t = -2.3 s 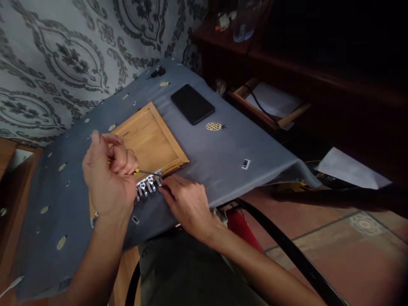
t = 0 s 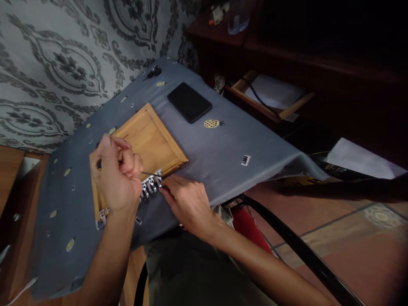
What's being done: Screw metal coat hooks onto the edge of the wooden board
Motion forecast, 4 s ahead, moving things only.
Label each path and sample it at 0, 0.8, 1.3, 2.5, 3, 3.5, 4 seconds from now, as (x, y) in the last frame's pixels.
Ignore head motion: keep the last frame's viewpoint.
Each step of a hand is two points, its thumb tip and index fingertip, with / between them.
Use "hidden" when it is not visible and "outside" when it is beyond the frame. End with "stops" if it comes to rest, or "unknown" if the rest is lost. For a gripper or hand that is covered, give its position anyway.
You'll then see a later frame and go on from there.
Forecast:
yellow and black screwdriver: (129, 169) (130, 167) (132, 160) (156, 285) (176, 185) (149, 181) (131, 179)
left hand: (107, 130)/(129, 151) (129, 130)/(131, 146) (126, 121)/(139, 149) outside/(174, 227) (160, 193)/(144, 177) (129, 214)/(127, 209) (125, 239)/(130, 242)
right hand: (161, 188)/(161, 188) (160, 188)/(161, 187) (160, 188)/(161, 188) (162, 266)/(140, 254) (181, 185)/(166, 178) unknown

